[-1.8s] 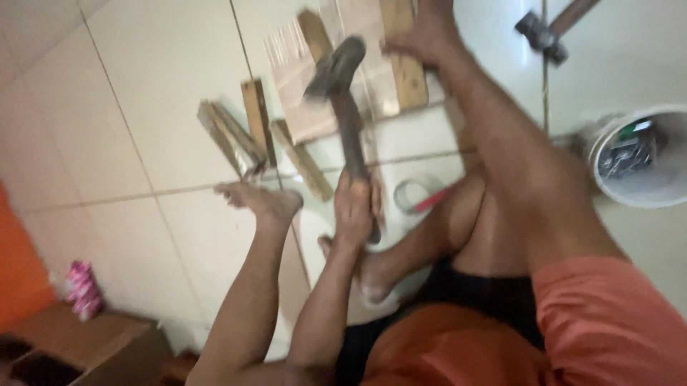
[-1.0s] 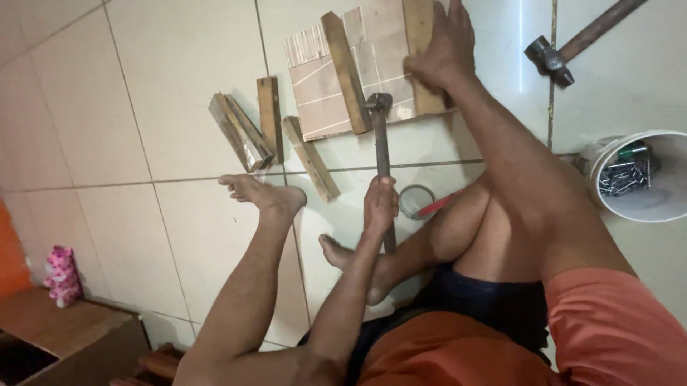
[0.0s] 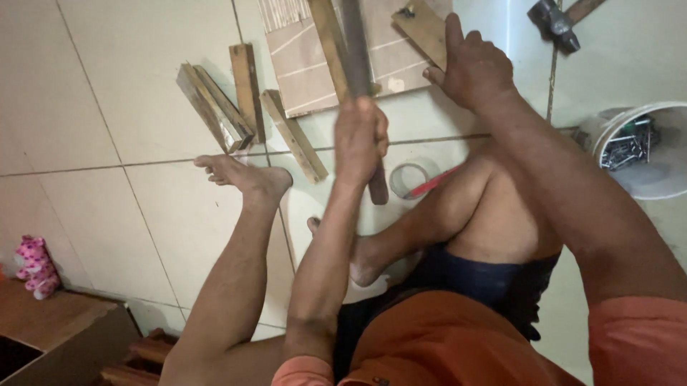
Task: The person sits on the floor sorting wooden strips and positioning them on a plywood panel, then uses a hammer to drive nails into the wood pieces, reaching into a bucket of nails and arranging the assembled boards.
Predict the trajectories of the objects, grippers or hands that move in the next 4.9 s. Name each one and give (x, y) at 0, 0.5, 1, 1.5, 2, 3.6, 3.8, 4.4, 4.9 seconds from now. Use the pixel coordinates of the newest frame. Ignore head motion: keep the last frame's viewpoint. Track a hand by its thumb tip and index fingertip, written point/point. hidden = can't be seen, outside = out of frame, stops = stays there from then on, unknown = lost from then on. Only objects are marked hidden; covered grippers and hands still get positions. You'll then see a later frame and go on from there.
small hammer with dark handle: (357, 64) (424, 59) (398, 66) (382, 83) (360, 105) (391, 117) (387, 117) (405, 102) (411, 95)
long wooden strip: (435, 43) (440, 51) (431, 45) (431, 41) (461, 54) (468, 77) (464, 74) (458, 67) (452, 63)
left hand: (365, 102)/(374, 107) (406, 114)/(404, 110) (392, 114)/(396, 125) (382, 118)/(393, 130) (370, 135)/(378, 145) (395, 149)/(404, 155) (391, 141)/(393, 137) (401, 123)/(400, 124) (401, 130)/(399, 126)
right hand: (427, 77)/(456, 16) (424, 70)/(451, 11) (424, 72)/(448, 14) (423, 72)/(447, 11) (401, 61)/(400, 10) (458, 59)/(472, 56) (459, 99)/(479, 71) (449, 96)/(473, 38) (447, 97)/(469, 49)

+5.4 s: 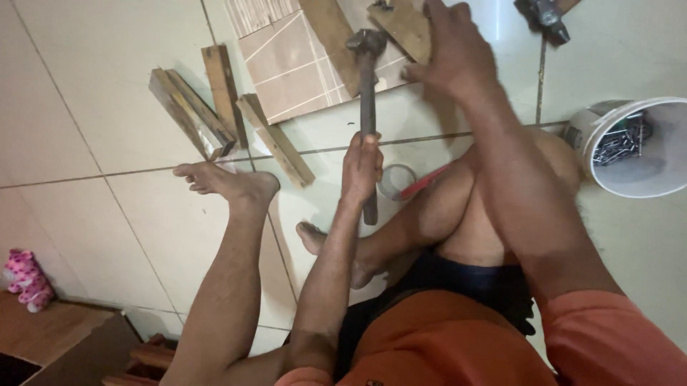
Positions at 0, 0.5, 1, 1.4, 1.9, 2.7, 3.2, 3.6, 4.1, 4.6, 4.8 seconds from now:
small hammer with dark handle: (367, 110) (370, 110) (373, 109) (378, 107) (380, 105) (381, 105) (380, 105) (381, 105) (379, 105) (367, 102) (368, 89)
long wooden strip: (421, 43) (437, 56) (442, 60) (455, 64) (463, 65) (468, 63) (459, 59) (465, 62) stops
left hand: (370, 135)/(381, 139) (373, 139)/(383, 143) (379, 142)/(383, 141) (385, 144)/(388, 143) (386, 144)/(390, 145) (385, 146)/(390, 143) (387, 146)/(389, 142) (387, 146)/(389, 143) (386, 146)/(388, 144) (378, 139)/(382, 130) (376, 130)/(375, 119)
right hand: (411, 77)/(433, 4) (396, 45)/(384, 6) (396, 39)/(392, 24) (408, 28)/(419, 16) (423, 20)/(429, 24) (428, 19)/(432, 22) (405, 25)/(411, 18) (416, 19)/(424, 19) (424, 14)/(429, 17) (425, 17)/(424, 22) (425, 12)/(423, 21)

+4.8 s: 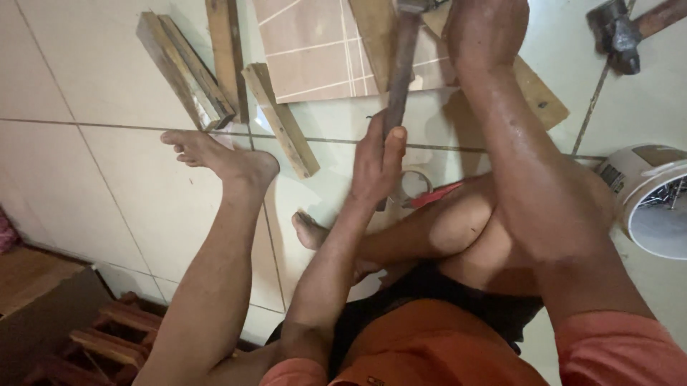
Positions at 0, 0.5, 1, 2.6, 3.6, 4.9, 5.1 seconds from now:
small hammer with dark handle: (399, 86) (237, 242) (215, 199) (334, 151) stops
long wooden strip: (505, 64) (494, 62) (495, 54) hidden (538, 55) (597, 132) (614, 173)
left hand: (397, 132)/(395, 115) (368, 192)/(373, 155) (346, 187)/(356, 160) (439, 243)/(438, 223) (204, 168)/(171, 158) (128, 249)/(99, 214) (142, 236)/(111, 195)
right hand: outside/(468, 7) (471, 3)/outside outside unknown

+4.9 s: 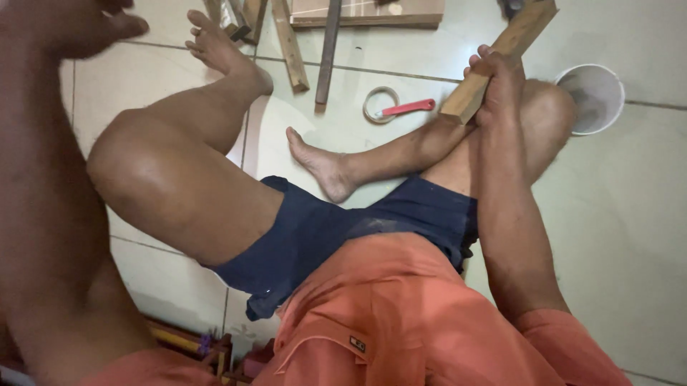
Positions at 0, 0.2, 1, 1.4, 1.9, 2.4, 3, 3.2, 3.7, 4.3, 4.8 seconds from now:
small hammer with dark handle: (330, 41) (330, 41) (330, 41) (338, 10) outside outside stops
long wooden strip: (499, 59) (509, 64) (518, 93) (491, 116) (482, 72) (473, 59) (466, 67) (467, 76) (474, 67) (474, 64) (479, 57)
short thick wooden strip: outside outside outside outside outside outside outside (233, 9) stops
plywood panel with white lines: (370, 11) (370, 11) (370, 11) (370, 11) (370, 11) (370, 11) (370, 11) (370, 11) outside (380, 11) (395, 11)
left hand: (144, 44)/(131, 9) (170, 22)/outside (334, 38)/(327, 20) (345, 39)/(324, 9) (275, 29)/(259, 11) outside (253, 17)/outside outside (304, 0)/outside (319, 46)/(313, 53) (314, 35)/(322, 46)
right hand: (488, 55)/(490, 47) (493, 75)/(508, 47) (498, 101)/(524, 74) (480, 121)/(492, 102) (470, 87)/(496, 56) (463, 79)/(487, 45) (457, 87)/(484, 53) (459, 92)/(482, 60) (465, 91)/(489, 58) (466, 85)/(490, 52) (469, 74)/(497, 42)

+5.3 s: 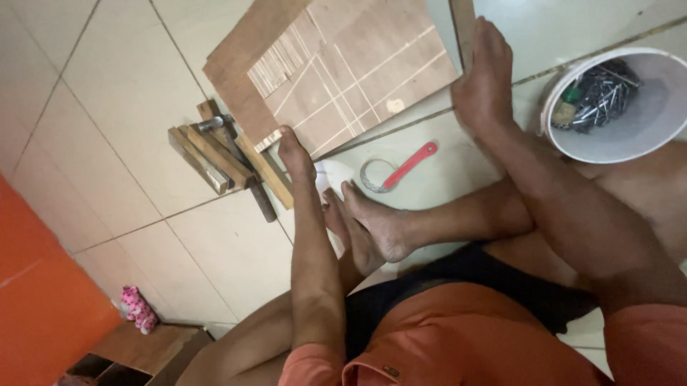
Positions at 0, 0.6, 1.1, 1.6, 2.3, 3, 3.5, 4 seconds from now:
long wooden strip: (464, 32) (473, 43) (474, 39) (473, 32) (464, 22) stops
plywood panel with white lines: (352, 66) (379, 63) (381, 67) (376, 65) (379, 61) stops
red utility knife: (409, 165) (409, 165) (409, 165) (409, 165) (409, 165) (416, 166) (430, 171) (430, 171)
roll of tape: (378, 176) (378, 176) (378, 176) (378, 176) (378, 176) (382, 174) (380, 177) (392, 178)
left hand: (282, 126)/(298, 123) (295, 119)/(306, 110) (298, 115)/(310, 116) (294, 120)/(306, 110) (334, 131)/(341, 125) (345, 129)/(348, 120) (355, 128)/(359, 127) (420, 149)/(419, 150)
right hand: (467, 75)/(482, 22) (459, 121)/(503, 61) (453, 109)/(485, 64) (453, 90)/(477, 55) (453, 71)/(469, 48) (455, 71)/(467, 49) (452, 73)/(465, 50) (452, 79)/(468, 49)

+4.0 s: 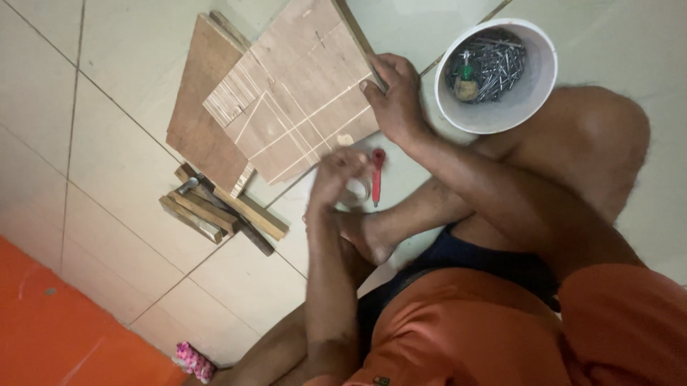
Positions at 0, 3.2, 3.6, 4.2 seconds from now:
long wooden strip: (357, 39) (368, 59) (367, 58) (361, 42)
plywood panel with white lines: (297, 90) (315, 90) (314, 91) (310, 91)
left hand: (363, 156)/(365, 156) outside outside outside
right hand: (366, 86)/(371, 57) (398, 116)/(386, 133) (395, 118)/(403, 112) (366, 79)/(369, 59)

